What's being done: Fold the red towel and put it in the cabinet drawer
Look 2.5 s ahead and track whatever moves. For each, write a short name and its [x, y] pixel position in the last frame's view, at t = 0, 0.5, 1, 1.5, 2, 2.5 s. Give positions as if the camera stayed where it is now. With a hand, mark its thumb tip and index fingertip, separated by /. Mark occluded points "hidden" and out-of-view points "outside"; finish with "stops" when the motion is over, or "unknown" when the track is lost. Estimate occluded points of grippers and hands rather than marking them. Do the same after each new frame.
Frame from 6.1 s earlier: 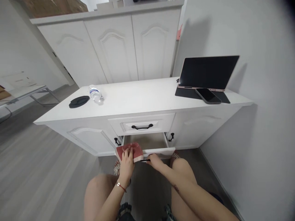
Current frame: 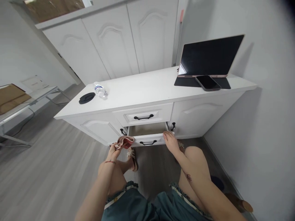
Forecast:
white drawer with black handle: [147, 136] [147, 136] [148, 135] [146, 132] [146, 130] [148, 130]
right hand: [164, 135]/[161, 133] [151, 147]/[148, 144] [149, 144]/[147, 144] [148, 135]/[146, 134] [149, 133]/[146, 132] [148, 153]/[144, 151]

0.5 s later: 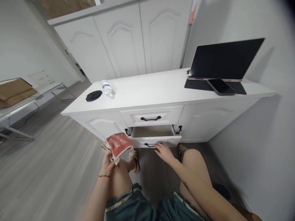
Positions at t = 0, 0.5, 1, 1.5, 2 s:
white drawer with black handle: [153, 138] [154, 137] [152, 133] [152, 131] [154, 132]
right hand: [156, 149]/[154, 146] [154, 146]/[152, 145] [153, 136]/[151, 136] [154, 134]/[151, 133] [153, 155]/[149, 152]

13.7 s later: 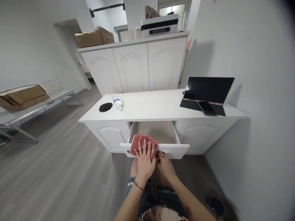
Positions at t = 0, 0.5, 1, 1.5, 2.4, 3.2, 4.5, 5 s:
red patterned towel: [144, 145] [158, 146] [174, 148] [156, 147] [137, 153] [165, 156] [145, 146] [122, 145]

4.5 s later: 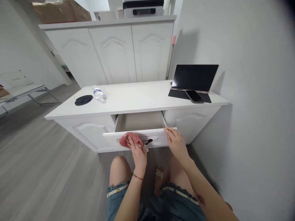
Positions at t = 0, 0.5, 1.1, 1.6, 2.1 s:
red patterned towel: [132, 141] [104, 142] [106, 160] [108, 174] [111, 177]
white drawer with black handle: [140, 133] [140, 132] [141, 131] [140, 125] [140, 121]
left hand: [141, 145]/[134, 136] [115, 145]/[107, 137] unknown
right hand: [168, 135]/[163, 129] [163, 140]/[161, 130] [141, 143]/[139, 142] [141, 131]/[139, 130] [140, 125]/[140, 123]

